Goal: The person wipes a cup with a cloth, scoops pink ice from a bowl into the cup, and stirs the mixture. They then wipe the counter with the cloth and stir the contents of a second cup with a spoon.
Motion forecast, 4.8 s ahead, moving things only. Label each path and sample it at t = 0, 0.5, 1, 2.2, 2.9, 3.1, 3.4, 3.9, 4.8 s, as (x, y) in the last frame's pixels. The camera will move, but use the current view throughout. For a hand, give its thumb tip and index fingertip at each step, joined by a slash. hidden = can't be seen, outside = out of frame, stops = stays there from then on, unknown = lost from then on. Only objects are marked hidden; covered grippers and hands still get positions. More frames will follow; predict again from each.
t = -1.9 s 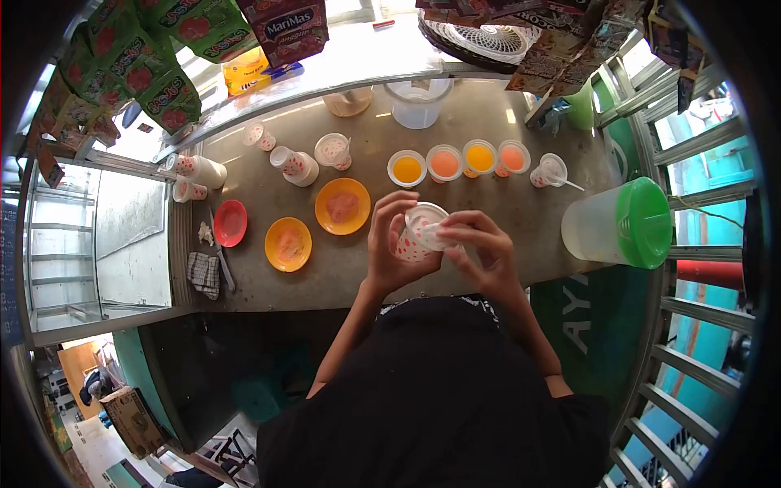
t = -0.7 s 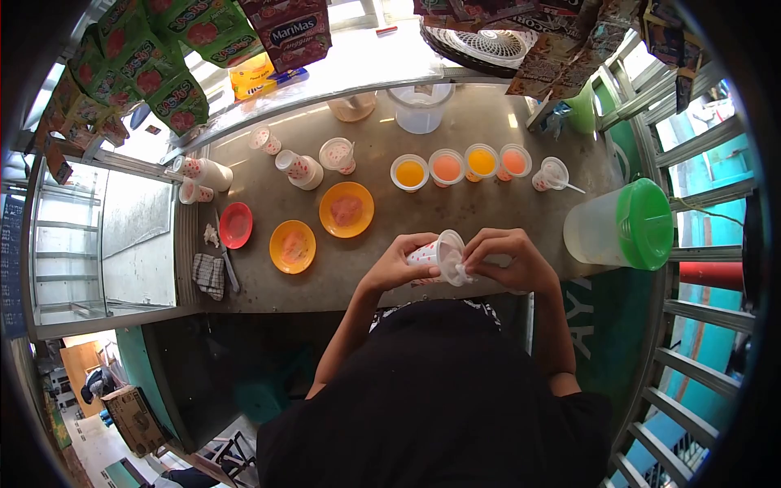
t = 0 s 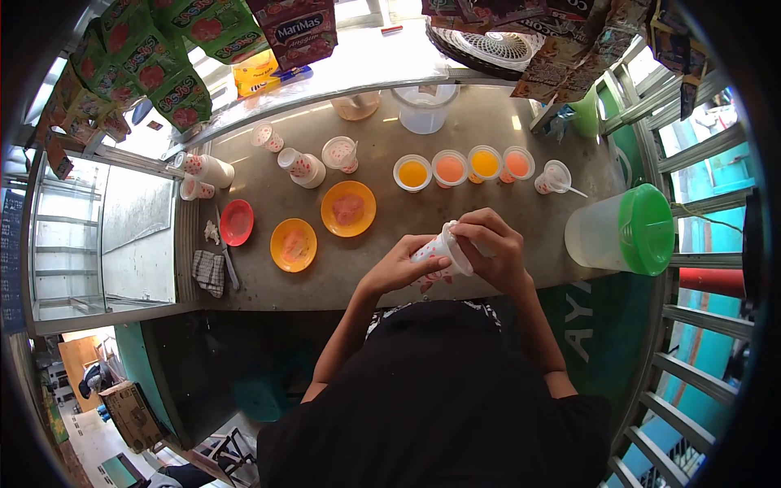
white cup with red polka dots: (442, 251) (412, 247) (404, 238) (389, 237) (393, 243) (410, 220) (380, 231) (380, 240) (393, 235)
crumpled white tissue: (456, 232) (462, 263) hidden hidden hidden hidden hidden hidden hidden
left hand: (447, 264)/(453, 258) (395, 278)/(424, 226) (392, 200)/(398, 195) (365, 202)/(369, 192) (366, 234)/(368, 199) (373, 208)/(376, 165) (361, 186)/(371, 174) (342, 217)/(351, 177) (359, 195)/(375, 194)
right hand: (457, 237)/(456, 227) (477, 264)/(480, 251) (417, 288)/(402, 265) (423, 295)/(396, 253) (458, 240)/(395, 230) (414, 258)/(397, 218) (374, 308)/(371, 240) (445, 282)/(385, 254) (371, 306)/(376, 241)

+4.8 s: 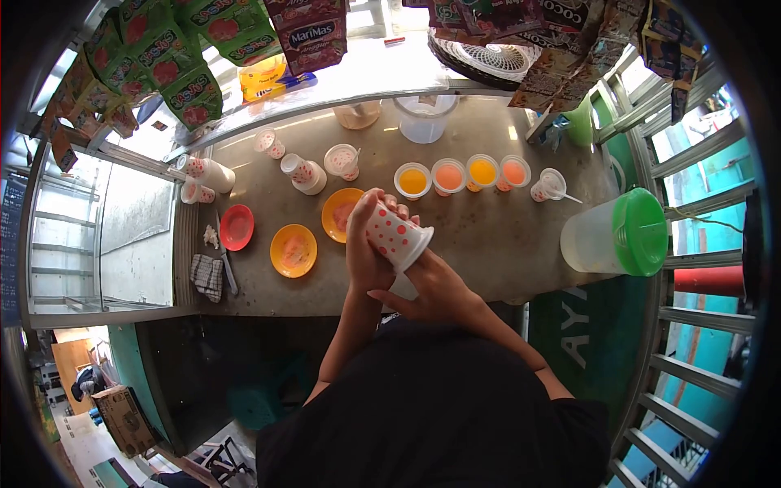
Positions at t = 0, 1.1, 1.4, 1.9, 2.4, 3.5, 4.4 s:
white cup with red polka dots: (398, 235) (407, 246) (425, 255) (412, 237) (419, 241) (396, 226) (413, 248)
crumpled white tissue: hidden hidden hidden hidden hidden (423, 249) (419, 266)
left hand: (366, 196)/(381, 196) (393, 230)/(389, 209) (421, 264)/(424, 217) (415, 216)/(404, 201) (416, 224)/(411, 195) (361, 190)/(393, 195) (386, 220)/(410, 207)
right hand: (375, 306)/(380, 242) (478, 258)/(415, 249) (493, 231)/(429, 230) (404, 306)/(401, 244) (480, 269)/(419, 237) (437, 256)/(436, 247) (436, 285)/(433, 261)

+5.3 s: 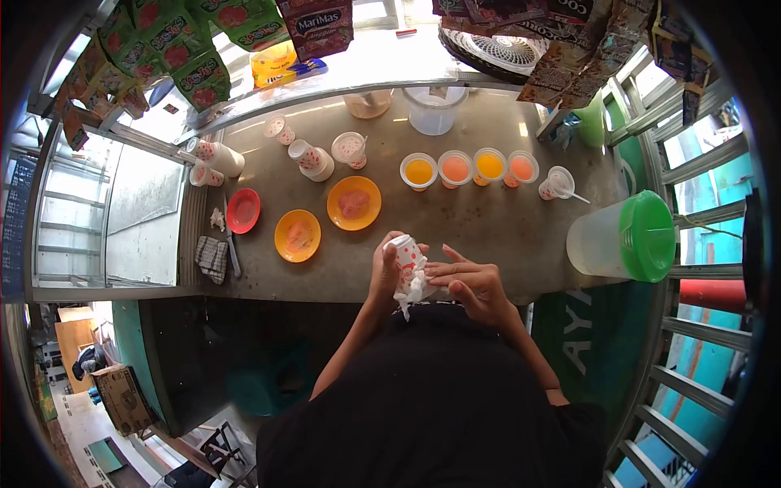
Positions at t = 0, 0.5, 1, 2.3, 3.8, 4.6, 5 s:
white cup with red polka dots: (409, 262) (425, 251) (437, 278) (316, 274) (331, 280) (300, 265) (259, 229)
crumpled white tissue: (414, 290) (425, 268) (442, 251) (333, 270) (334, 264) (366, 276) (372, 251)
left hand: (384, 246)/(409, 237) (379, 239)/(431, 218) (401, 251)/(441, 242) (291, 245)/(319, 237) (350, 295)/(338, 269) (316, 265)/(306, 247) (234, 235)/(256, 224)
right hand: (444, 292)/(429, 270) (438, 299)/(430, 277) (448, 302)/(444, 272) (331, 282)/(324, 272) (311, 302)/(313, 280) (365, 265)/(364, 261) (345, 257)/(349, 247)

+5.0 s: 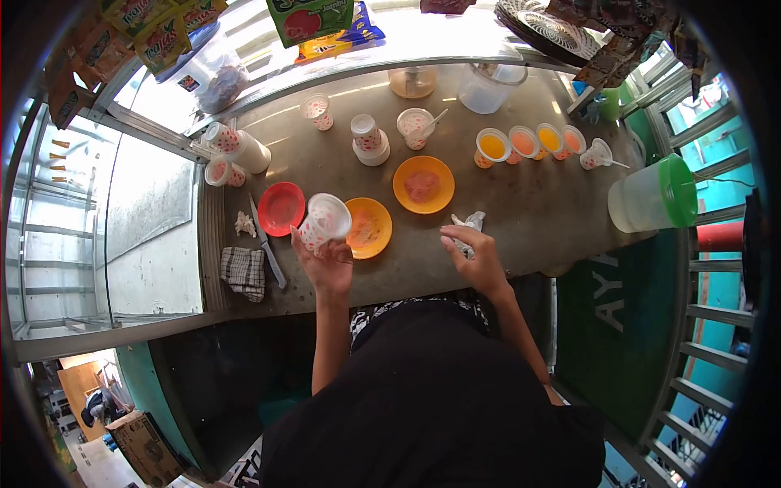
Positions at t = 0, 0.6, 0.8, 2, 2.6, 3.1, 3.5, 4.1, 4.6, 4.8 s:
white cup with red polka dots: (323, 222) (388, 238) (385, 259) (375, 214) (343, 234) (344, 234) (344, 233) (352, 226) (362, 225) (355, 230)
white plastic spoon: (433, 121) (429, 122) (420, 120) (475, 198) (422, 192) (412, 189) (401, 200) (414, 191) (370, 216) (402, 187)
left hand: (292, 233)/(318, 216) (399, 266)/(398, 236) (386, 286)/(391, 259) (382, 235)/(384, 218) (355, 252)/(355, 231) (354, 255)/(356, 228) (353, 253)/(356, 227) (352, 245)/(342, 217) (365, 243)/(355, 216) (357, 246)/(347, 220)
right hand: (447, 239)/(446, 228) (427, 113)/(429, 114) (423, 118)/(421, 114) (520, 204)/(499, 201) (455, 168)/(440, 182) (438, 165)/(428, 179) (431, 178)/(419, 191) (460, 169)/(441, 181) (409, 216)/(397, 215) (437, 179)/(423, 186)

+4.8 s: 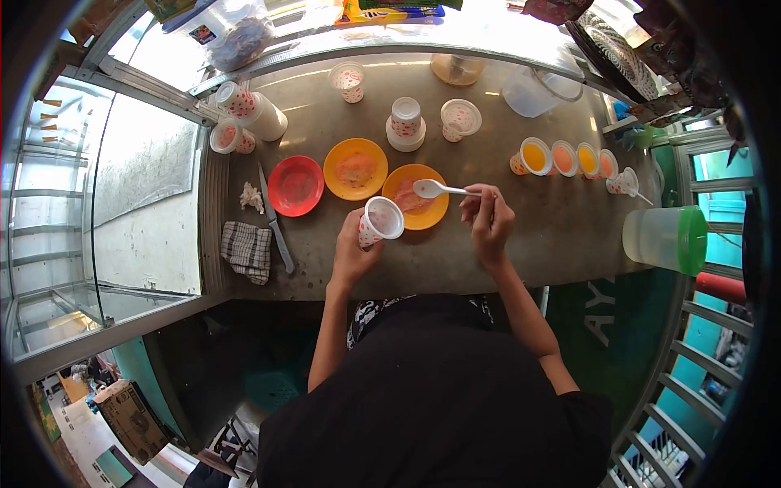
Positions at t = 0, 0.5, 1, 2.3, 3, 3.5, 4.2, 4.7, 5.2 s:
white plastic spoon: (443, 189) (448, 182) (454, 182) (444, 183) (444, 176) (439, 182) (441, 173) (441, 183) (441, 192)
left hand: (380, 240)/(373, 211) (382, 242)/(378, 213) (379, 242)/(374, 216) (385, 248)/(385, 225) stops
right hand: (485, 190)/(466, 193) (484, 169)/(468, 177) (488, 163)/(476, 173) (465, 163)/(460, 174) (465, 152)/(459, 164) (458, 160)/(454, 171) (461, 155)/(456, 166) (461, 157)/(456, 172) (461, 169)/(457, 182)

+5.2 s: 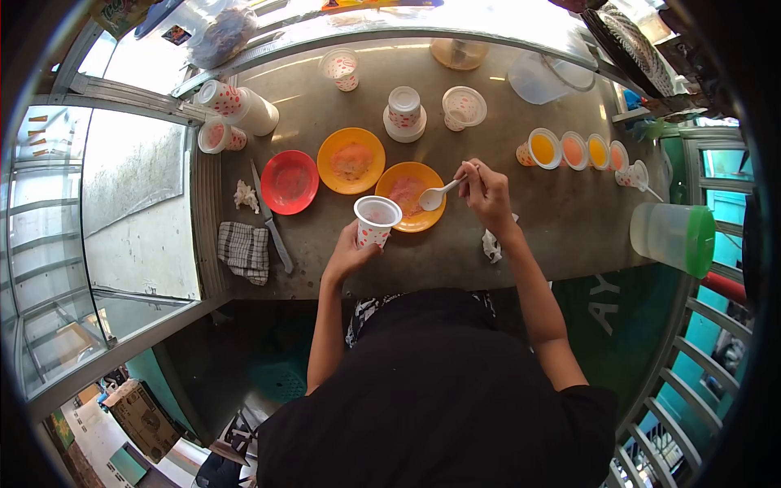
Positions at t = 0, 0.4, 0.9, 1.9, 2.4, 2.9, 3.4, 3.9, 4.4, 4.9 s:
white cup with red polka dots: (376, 221) (375, 221) (376, 225) (377, 237) (362, 243) (449, 257) (599, 240) (601, 236) (610, 234) (612, 234)
white plastic spoon: (444, 189) (434, 203) (428, 212) (407, 257) (456, 227) (471, 260) (613, 244) (612, 243) (617, 248) (617, 247)
polka-dot cup with a spoon: (632, 176) (632, 176) (632, 176) (632, 176) (632, 176) (632, 176) (632, 176) (632, 176) (631, 174) (649, 187)
left hand: (377, 250)/(382, 224) (377, 249)/(384, 222) (381, 251)/(387, 223) (391, 251)/(384, 227) (377, 242)/(351, 225) (452, 259)/(439, 235) (585, 250)/(586, 222) (587, 247)/(581, 208) (589, 247)/(594, 206) (580, 242)/(584, 200)
right hand: (465, 164)/(461, 178) (457, 182)/(452, 190) (459, 209)/(448, 213) (445, 280)/(435, 264) (517, 221)/(489, 222) (552, 248)/(549, 227) (691, 297)/(691, 291) (703, 287)/(711, 286) (619, 179)/(637, 173) (636, 182)/(649, 180)

